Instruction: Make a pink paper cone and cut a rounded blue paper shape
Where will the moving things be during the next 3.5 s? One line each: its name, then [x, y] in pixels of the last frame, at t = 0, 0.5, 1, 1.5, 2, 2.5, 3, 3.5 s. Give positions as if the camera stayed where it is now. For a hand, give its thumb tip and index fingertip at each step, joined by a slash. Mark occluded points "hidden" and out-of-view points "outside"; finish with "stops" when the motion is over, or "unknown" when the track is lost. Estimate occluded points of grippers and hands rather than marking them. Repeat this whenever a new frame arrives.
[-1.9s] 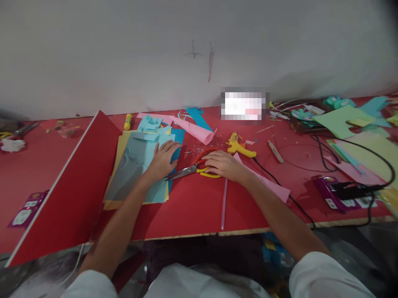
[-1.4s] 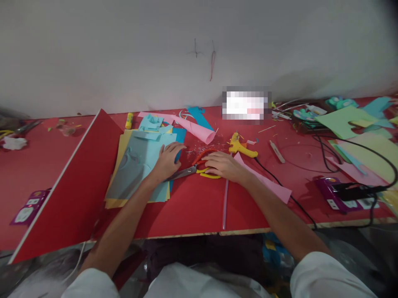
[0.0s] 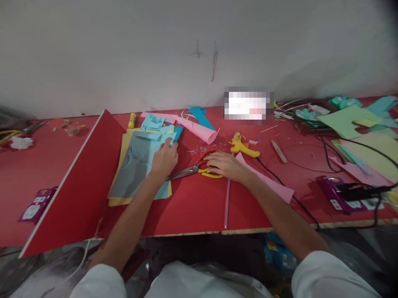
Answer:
blue paper sheet: [177, 137] [170, 147] [156, 134] [183, 123] [219, 140] [223, 141] [218, 146] [226, 150]
stack of pale blue and yellow sheets: [143, 166] [138, 166] [132, 173] [143, 166] stops
left hand: [175, 151]/[178, 146] [162, 143]/[163, 137] [145, 138]/[146, 136] [181, 153]/[180, 156] [202, 167]/[210, 166] [187, 150]/[181, 138] [172, 145]/[169, 147] [131, 147]/[131, 135]
right hand: [207, 171]/[206, 169] [207, 171]/[205, 169] [207, 172]/[204, 167] [209, 168]/[201, 151] [221, 143]/[221, 147] [238, 133]/[240, 139] [242, 131]/[244, 146] [246, 129]/[248, 141]

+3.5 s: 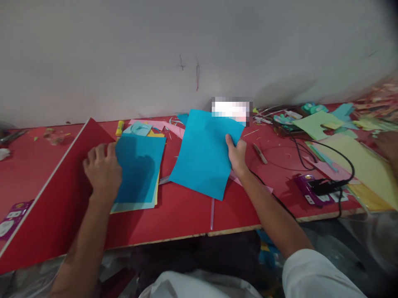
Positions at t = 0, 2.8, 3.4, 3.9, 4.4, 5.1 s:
blue paper sheet: [205, 154] [200, 164] [190, 152] [189, 158] [193, 166] [193, 165]
left hand: [117, 154]/[118, 143] [184, 177]/[192, 178] [174, 153]/[168, 156] [169, 150]/[164, 142] [173, 154]/[172, 149] [171, 154]/[171, 151]
right hand: [227, 134]/[230, 145] [218, 140]/[223, 149] [216, 144]/[207, 147] [206, 150]/[206, 143] [208, 148]/[206, 147] [209, 148]/[207, 146]

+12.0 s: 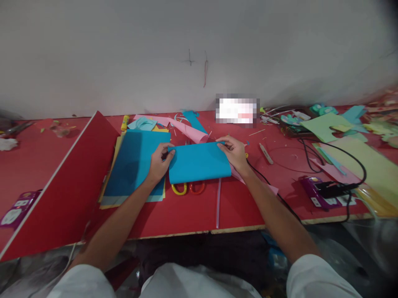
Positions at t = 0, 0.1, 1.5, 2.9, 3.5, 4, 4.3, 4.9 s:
blue paper sheet: [200, 162] [200, 162] [199, 161] [197, 164] [204, 144] [203, 145] [197, 158] [196, 164]
scissors with red and yellow handles: [188, 186] [188, 186] [188, 186] [188, 186] [189, 170] [172, 160] [157, 152] [154, 150]
left hand: [175, 150]/[174, 148] [175, 150]/[174, 148] [175, 149]/[174, 150] [173, 150]/[172, 149] [177, 176]/[177, 172] [164, 156]/[166, 156] [145, 149]/[147, 149] [174, 150]/[173, 144]
right hand: [217, 143]/[216, 142] [217, 143]/[216, 143] [218, 142]/[216, 142] [215, 147]/[215, 148] [228, 137]/[229, 136] [227, 138]/[227, 137] [218, 143]/[219, 143] [215, 146]/[214, 147]

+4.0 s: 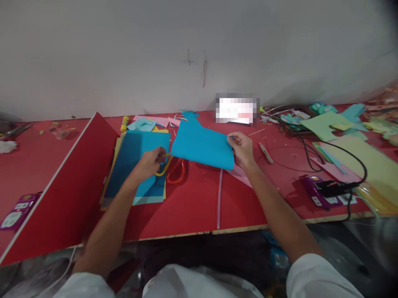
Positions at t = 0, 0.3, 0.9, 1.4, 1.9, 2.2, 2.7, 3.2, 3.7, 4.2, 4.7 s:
blue paper sheet: [203, 146] [197, 158] [196, 164] [197, 163] [197, 164] [196, 163] [196, 163] [194, 170] stops
scissors with red and yellow handles: [172, 161] [157, 152] stops
left hand: [164, 157]/[166, 157] [145, 150]/[147, 150] [174, 150]/[172, 145] [173, 151]/[173, 147] [174, 152]/[173, 147] [173, 151]/[172, 148] [172, 150]/[172, 147] [173, 157]/[174, 154] [174, 158]/[176, 156] [173, 159]/[180, 161] [187, 161]/[188, 167]
right hand: [227, 138]/[227, 137] [218, 143]/[218, 144] [214, 146]/[214, 147] [215, 145]/[214, 146] [215, 146]/[214, 146] [214, 146]/[214, 146] [214, 146]/[212, 144] [212, 153]/[207, 153] [211, 155]/[210, 154] stops

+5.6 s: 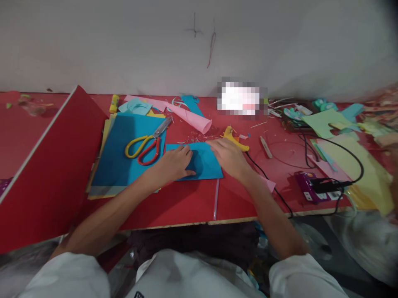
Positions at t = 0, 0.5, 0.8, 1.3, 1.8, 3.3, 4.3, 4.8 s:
blue paper sheet: [193, 161] [193, 160] [193, 160] [193, 160] [193, 162] [192, 161] [184, 149] [202, 142]
left hand: [193, 172]/[190, 159] [194, 175]/[190, 161] [193, 176]/[188, 159] [193, 175]/[190, 158] [202, 204]/[205, 179] [181, 184]/[182, 173] [189, 159]/[193, 159] [172, 141]/[175, 143]
right hand: [211, 149]/[203, 144] [193, 193]/[192, 175] [197, 199]/[196, 177] [209, 199]/[209, 180] [209, 199]/[209, 180] [215, 177]/[217, 179] [203, 157]/[193, 158] [229, 134]/[223, 135]

